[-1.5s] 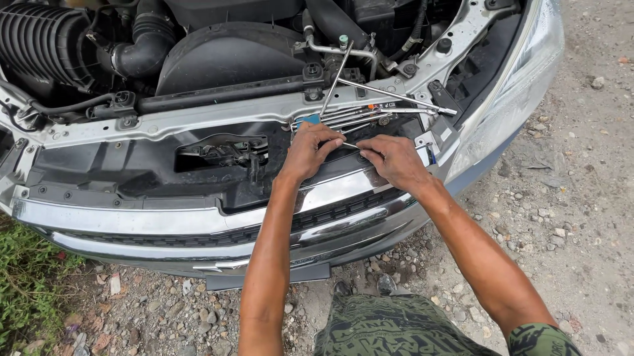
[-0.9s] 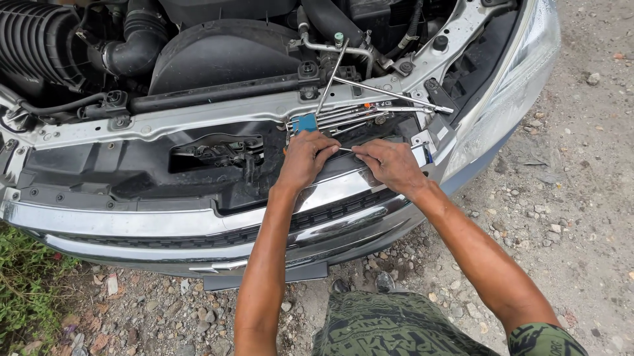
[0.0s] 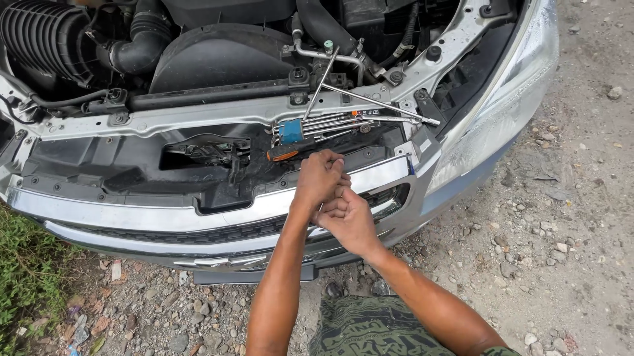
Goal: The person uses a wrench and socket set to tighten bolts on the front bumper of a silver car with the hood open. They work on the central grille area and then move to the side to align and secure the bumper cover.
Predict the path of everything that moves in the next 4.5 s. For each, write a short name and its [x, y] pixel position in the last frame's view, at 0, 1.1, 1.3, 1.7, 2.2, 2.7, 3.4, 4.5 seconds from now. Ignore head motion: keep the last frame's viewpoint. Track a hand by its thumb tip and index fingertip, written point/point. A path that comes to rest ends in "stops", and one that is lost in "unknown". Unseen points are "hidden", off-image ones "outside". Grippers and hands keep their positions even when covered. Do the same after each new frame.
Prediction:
silver L-shaped hex key: [325, 198] [319, 156] [342, 142] [353, 150] [339, 141] [337, 136] [333, 148] [323, 137]
left hand: [341, 160]/[343, 158] [304, 164]/[302, 156] [321, 165]/[319, 148] [352, 161]/[353, 153] [340, 157]/[340, 150] [338, 161]/[337, 156] [340, 161]/[341, 154] [335, 168]/[334, 159]
right hand: [317, 216]/[323, 201] [321, 160]/[316, 152] [350, 153]/[351, 147] [357, 151]/[355, 143] [345, 134]/[337, 125] [335, 120]/[331, 132] [326, 135]/[326, 133] [321, 142]/[314, 125]

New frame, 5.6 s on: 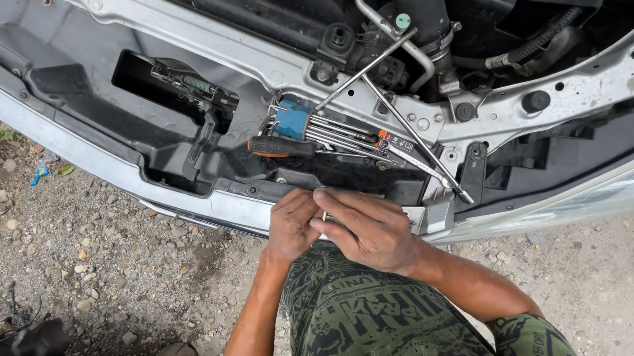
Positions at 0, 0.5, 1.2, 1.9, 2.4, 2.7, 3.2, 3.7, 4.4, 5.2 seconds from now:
silver L-shaped hex key: [325, 216] [348, 206] [309, 252] [339, 216] [336, 235] [338, 230] [383, 211] [436, 207] [408, 204] hidden
left hand: [329, 211]/[324, 201] [344, 209]/[343, 206] [334, 219]/[333, 214] [332, 224]/[325, 218] [330, 225]/[332, 214] [334, 223]/[330, 213] [330, 232]/[334, 219] [330, 236]/[338, 229] [335, 239]/[344, 229] [344, 226]/[335, 217]
right hand: [318, 223]/[318, 196] [337, 204]/[338, 188] [307, 249]/[323, 238] [353, 208]/[338, 220] [345, 220]/[329, 234] [352, 218]/[328, 223] [410, 204]/[374, 219] [456, 197]/[429, 207] [394, 207]/[394, 212] [426, 192]/[413, 198]

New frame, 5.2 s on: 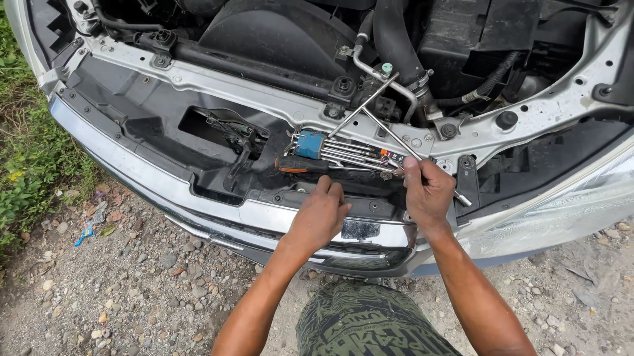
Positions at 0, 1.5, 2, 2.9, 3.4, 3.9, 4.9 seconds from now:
silver L-shaped hex key: hidden hidden hidden [309, 169] [272, 197] [266, 192] [276, 209]
left hand: [348, 208]/[339, 200] [348, 200]/[343, 201] [344, 208]/[347, 203] [311, 197]/[316, 188] [266, 193]/[272, 182] [265, 189]/[272, 180] [270, 189]/[275, 185]
right hand: [408, 161]/[401, 175] [422, 159]/[414, 165] [418, 161]/[412, 166] [314, 175]/[309, 166] [268, 200]/[277, 198] [264, 194]/[273, 204] [267, 207]/[275, 197]

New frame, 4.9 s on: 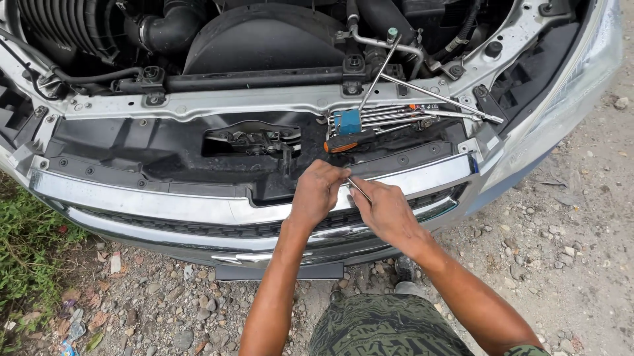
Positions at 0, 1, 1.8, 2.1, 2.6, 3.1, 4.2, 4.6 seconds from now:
silver L-shaped hex key: [361, 192] [345, 157] [329, 174] [338, 182] [357, 196] [329, 145] [366, 164] [352, 155]
left hand: [342, 179]/[347, 172] [341, 178]/[338, 170] [319, 177]/[316, 166] [334, 196]/[328, 184] [349, 190]/[342, 171] [340, 180]/[338, 176] [341, 178]/[337, 168] [341, 178]/[325, 177]
right hand: [353, 192]/[352, 182] [336, 121]/[344, 112] [337, 177]/[327, 172] [346, 184]/[342, 173] [372, 216]/[371, 207] [327, 151]/[329, 135] [371, 163]/[383, 148] [342, 160]/[360, 161]

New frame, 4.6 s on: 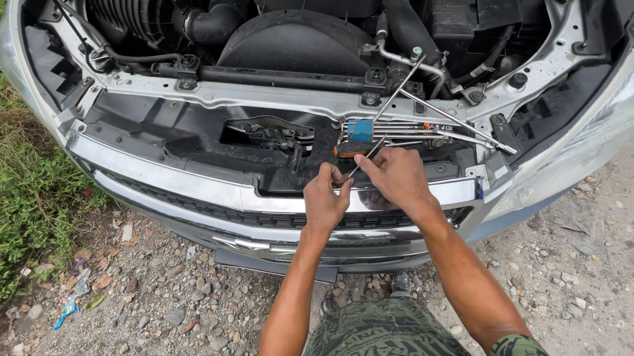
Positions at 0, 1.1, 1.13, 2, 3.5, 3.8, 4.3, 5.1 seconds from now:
silver L-shaped hex key: [366, 157] [324, 202] [324, 203] [361, 151] [380, 182] [370, 157] [331, 147] [354, 158]
left hand: [352, 178]/[336, 175] [339, 171]/[355, 167] [339, 173]/[355, 169] [353, 177]/[348, 165] [349, 177]/[355, 169] [350, 178]/[347, 167] [347, 180]/[337, 171] [354, 173]/[358, 162]
right hand: [356, 160]/[373, 165] [332, 198]/[336, 180] [330, 198]/[336, 181] [362, 157]/[373, 139] [381, 180]/[381, 179] [378, 145]/[388, 135] [342, 165]/[338, 144] [354, 150]/[352, 145]

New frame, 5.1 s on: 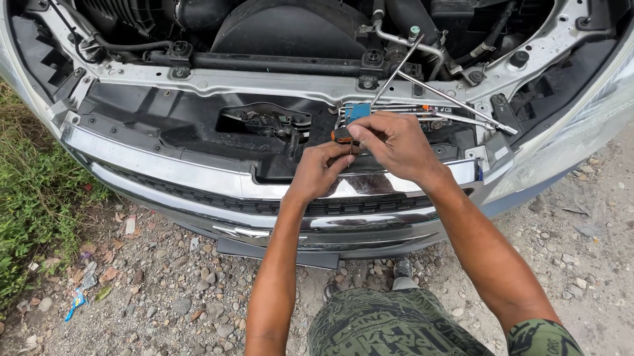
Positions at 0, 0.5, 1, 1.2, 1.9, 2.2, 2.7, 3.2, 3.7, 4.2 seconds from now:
silver L-shaped hex key: [352, 144] [346, 142] [347, 144] [348, 144] [347, 141] [349, 146] [343, 145] [338, 154] [327, 150] [344, 145]
left hand: [352, 160]/[356, 149] [347, 157]/[351, 148] [350, 158]/[354, 149] [350, 159]/[354, 151] [349, 161]/[349, 154] [349, 163]/[352, 159] [345, 163]/[347, 157] [345, 163]/[347, 157] [345, 169]/[345, 162] [346, 169]/[342, 167]
right hand: [352, 135]/[350, 131] [349, 143]/[346, 131] [349, 144]/[349, 131] [354, 139]/[349, 131] [347, 134]/[340, 133] [350, 141]/[347, 153] [350, 131]/[340, 140] [342, 139]/[332, 141] [322, 149]/[335, 138] [346, 135]/[338, 127]

